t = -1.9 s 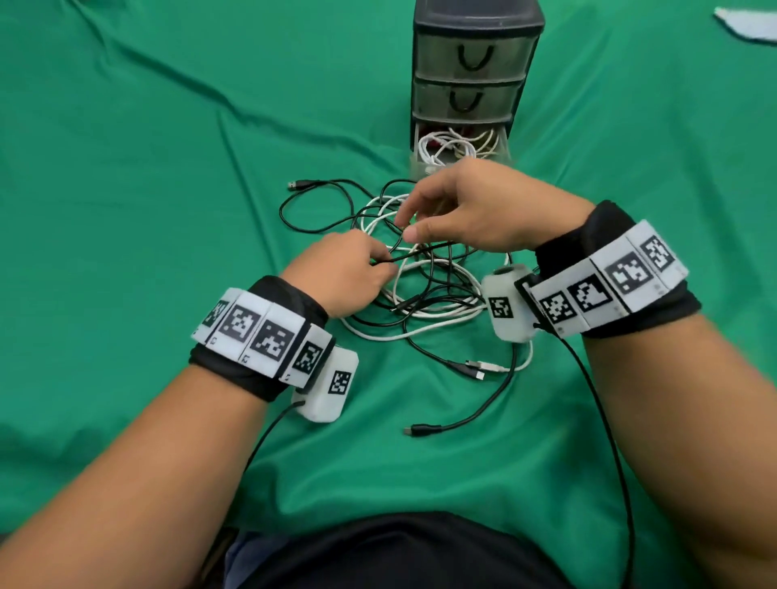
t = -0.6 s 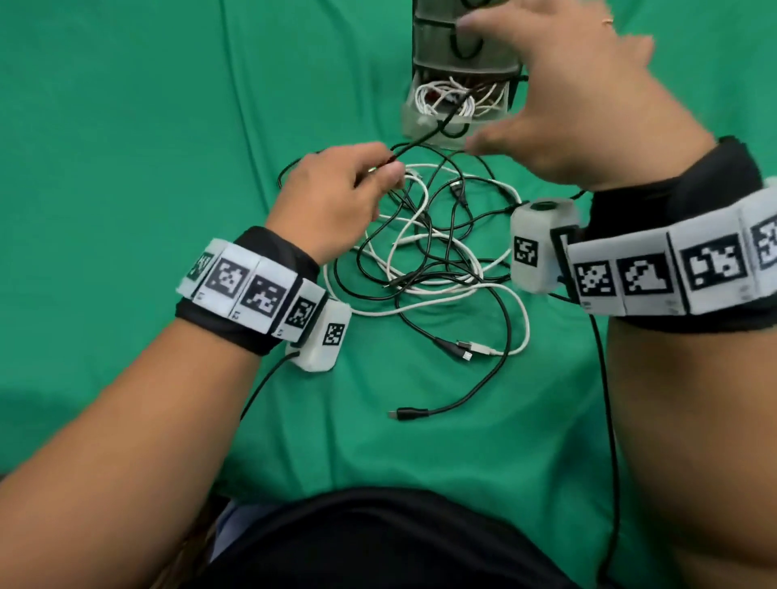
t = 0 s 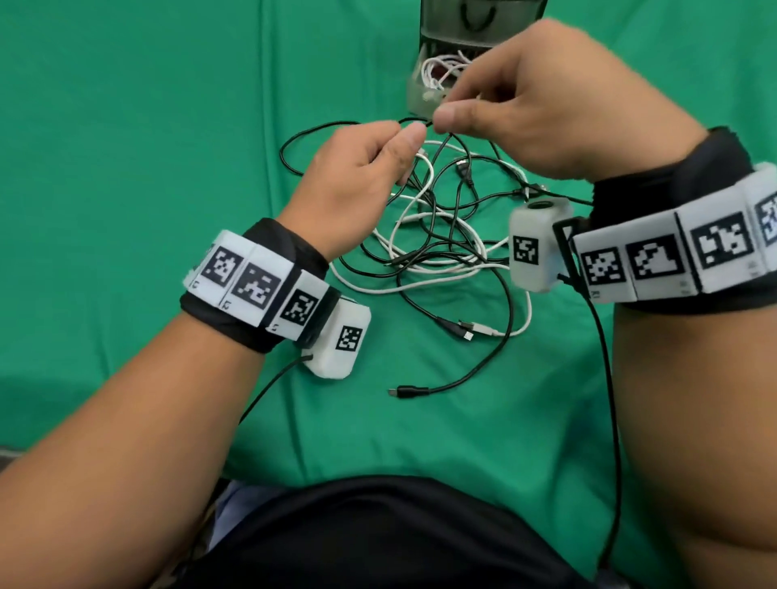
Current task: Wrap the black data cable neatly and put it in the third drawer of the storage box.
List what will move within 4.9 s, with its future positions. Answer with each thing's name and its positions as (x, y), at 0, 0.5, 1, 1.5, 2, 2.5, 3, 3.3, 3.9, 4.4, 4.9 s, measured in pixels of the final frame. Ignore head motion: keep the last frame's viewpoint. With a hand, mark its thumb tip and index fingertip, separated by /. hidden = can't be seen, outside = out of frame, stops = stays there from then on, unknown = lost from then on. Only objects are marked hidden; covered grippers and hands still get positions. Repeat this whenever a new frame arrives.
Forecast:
black data cable: (429, 125) (424, 135) (403, 178) (379, 198) (420, 126) (385, 198) (352, 157) (354, 190) (436, 150) (435, 158) (456, 140)
left hand: (417, 121)/(395, 182) (446, 149)/(469, 164) (374, 6)/(378, 70) (373, 55)/(382, 105) (450, 114)/(404, 186) (394, 65)/(351, 135) (304, 2)/(313, 62) (333, 37)/(333, 83) (426, 138)/(373, 182) (403, 157)/(341, 172) (427, 128)/(413, 164)
right hand: (428, 104)/(442, 121) (438, 103)/(411, 111) (402, 159)/(396, 185) (386, 196)/(401, 225) (417, 93)/(430, 117) (398, 153)/(403, 183) (372, 180)/(362, 199) (356, 211)/(402, 223) (473, 163)/(447, 151) (504, 149)/(491, 138) (508, 146)/(511, 143)

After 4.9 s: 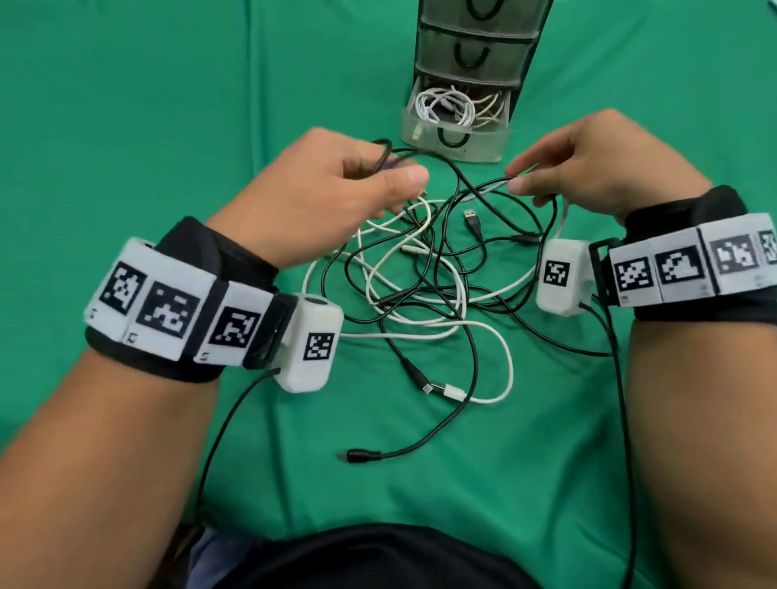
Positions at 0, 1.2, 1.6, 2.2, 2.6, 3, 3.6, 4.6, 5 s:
black data cable: (455, 176) (464, 186) (507, 169) (573, 143) (499, 190) (456, 196) (469, 174) (564, 71) (429, 169)
white USB cable: (419, 285) (439, 302) (439, 286) (437, 305) stops
left hand: (432, 168)/(413, 199) (442, 231)/(449, 204) (406, 221)/(381, 229) (385, 191)/(391, 183) (426, 200)/(437, 184) (425, 241)/(407, 231) (448, 222)/(415, 248) (390, 239)/(439, 192) (423, 170)/(438, 154)
right hand: (504, 182)/(507, 178) (480, 168)/(477, 174) unknown

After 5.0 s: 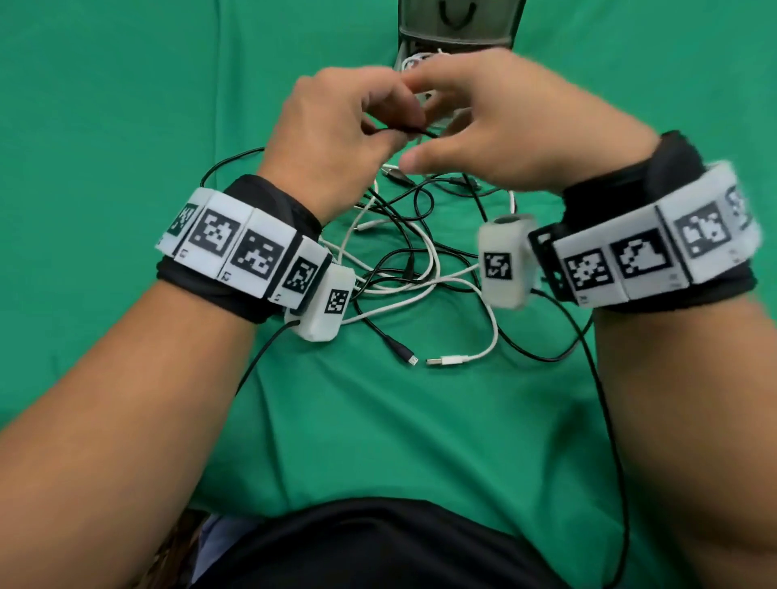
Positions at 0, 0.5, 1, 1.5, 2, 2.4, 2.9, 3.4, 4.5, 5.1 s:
black data cable: (413, 131) (442, 73) (438, 97) outside (425, 60) (452, 66) (369, 75) (435, 151) outside (418, 55)
left hand: (407, 133)/(422, 114) (347, 181)/(363, 176) (378, 119)/(395, 130) (419, 34)/(439, 59) (445, 63)/(448, 130) outside/(454, 91) outside (445, 102)/(408, 190) outside/(374, 30) (443, 38)/(393, 133)

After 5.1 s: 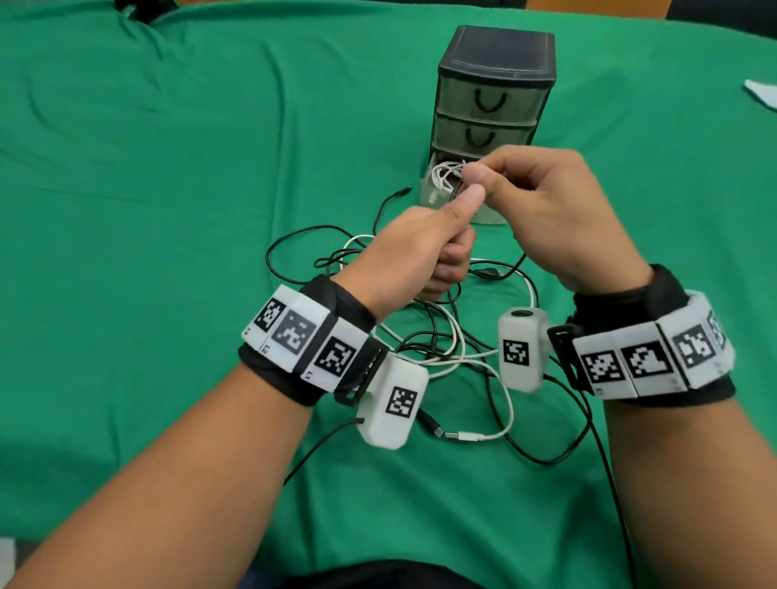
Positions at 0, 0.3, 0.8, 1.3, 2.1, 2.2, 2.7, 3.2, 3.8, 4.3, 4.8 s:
black data cable: (456, 194) (464, 194) (394, 202) (429, 207) (374, 136) (375, 157) (443, 252) (406, 174) (437, 160) (443, 154) (415, 174)
left hand: (476, 186)/(437, 250) (474, 154)/(435, 215) (385, 119)/(392, 154) (432, 164)/(411, 251) (414, 120)/(403, 159) (428, 149)/(405, 194) (465, 187)/(447, 270) (409, 138)/(381, 209) (414, 122)/(429, 210) (427, 127)/(424, 202) (383, 121)/(373, 174)
right hand: (465, 163)/(465, 190) (456, 173)/(455, 207) (419, 269)/(420, 280) (478, 170)/(469, 188) (395, 256)/(404, 285) (410, 255)/(420, 278) (458, 170)/(456, 190) (428, 166)/(427, 210) (461, 144)/(455, 190) (461, 147)/(453, 184) (447, 142)/(441, 172)

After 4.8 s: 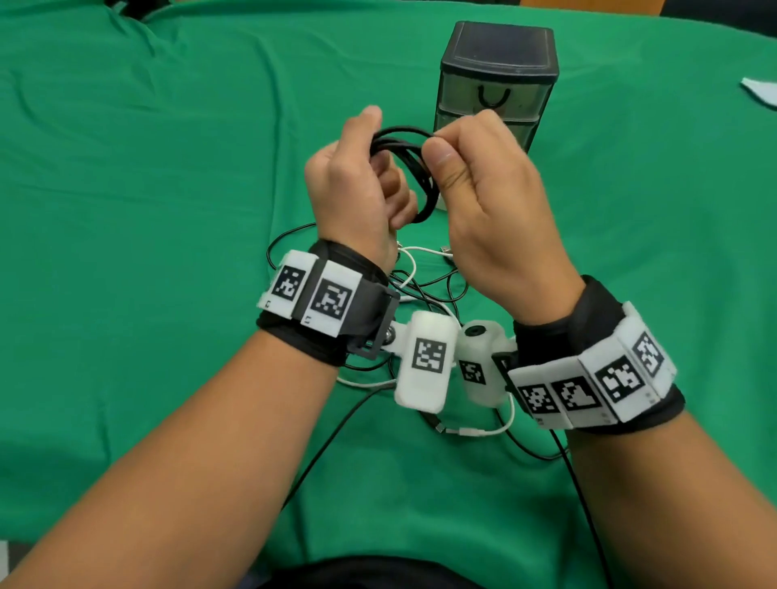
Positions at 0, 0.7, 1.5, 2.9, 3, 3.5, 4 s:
black data cable: (404, 170) (421, 178) (436, 192) (452, 197) (447, 193) (438, 183) (454, 162)
left hand: (373, 117)/(362, 170) (385, 112)/(393, 165) (405, 122)/(406, 175) (399, 145)/(424, 189) (395, 142)/(422, 184) (384, 129)/(410, 177) (397, 98)/(410, 163)
right hand: (436, 137)/(431, 168) (454, 202)/(424, 184) (420, 198)/(433, 167) (465, 183)/(467, 169) (469, 177)/(467, 161) (452, 208)/(459, 123) (456, 176)/(491, 102)

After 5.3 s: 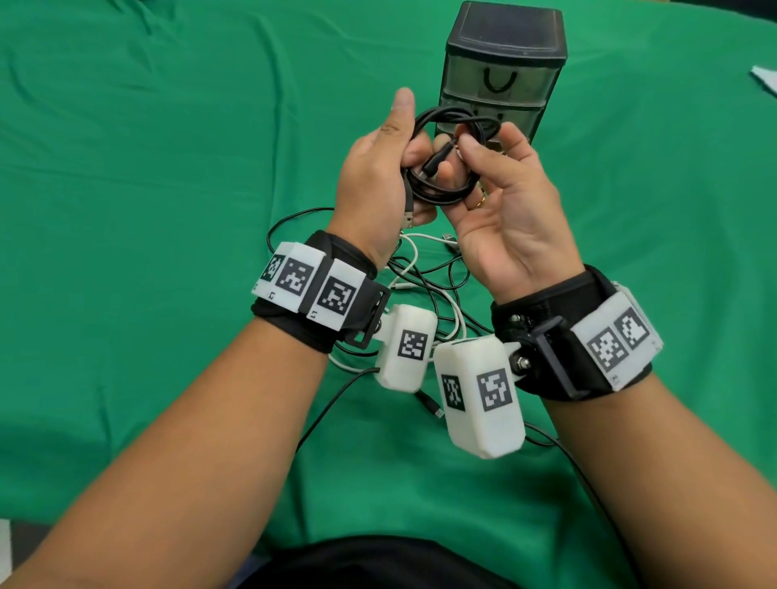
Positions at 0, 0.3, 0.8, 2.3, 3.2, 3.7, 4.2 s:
black data cable: (447, 154) (436, 163) (420, 180) (535, 162) (531, 165) (591, 108) (531, 105)
translucent plastic drawer with black handle: (492, 118) (492, 118) (492, 118) (492, 118) (497, 124) (490, 141) (483, 146)
left hand: (398, 97)/(405, 162) (392, 113)/(394, 177) (380, 139)/(396, 187) (477, 169)/(477, 159) (492, 159)/(496, 137) (473, 169)/(494, 181) (431, 138)/(447, 126)
right hand: (457, 149)/(499, 128) (447, 160)/(480, 106) (433, 156)/(451, 109) (541, 169)/(550, 145) (536, 170)/(546, 146) (594, 122)/(631, 106) (542, 105)/(566, 95)

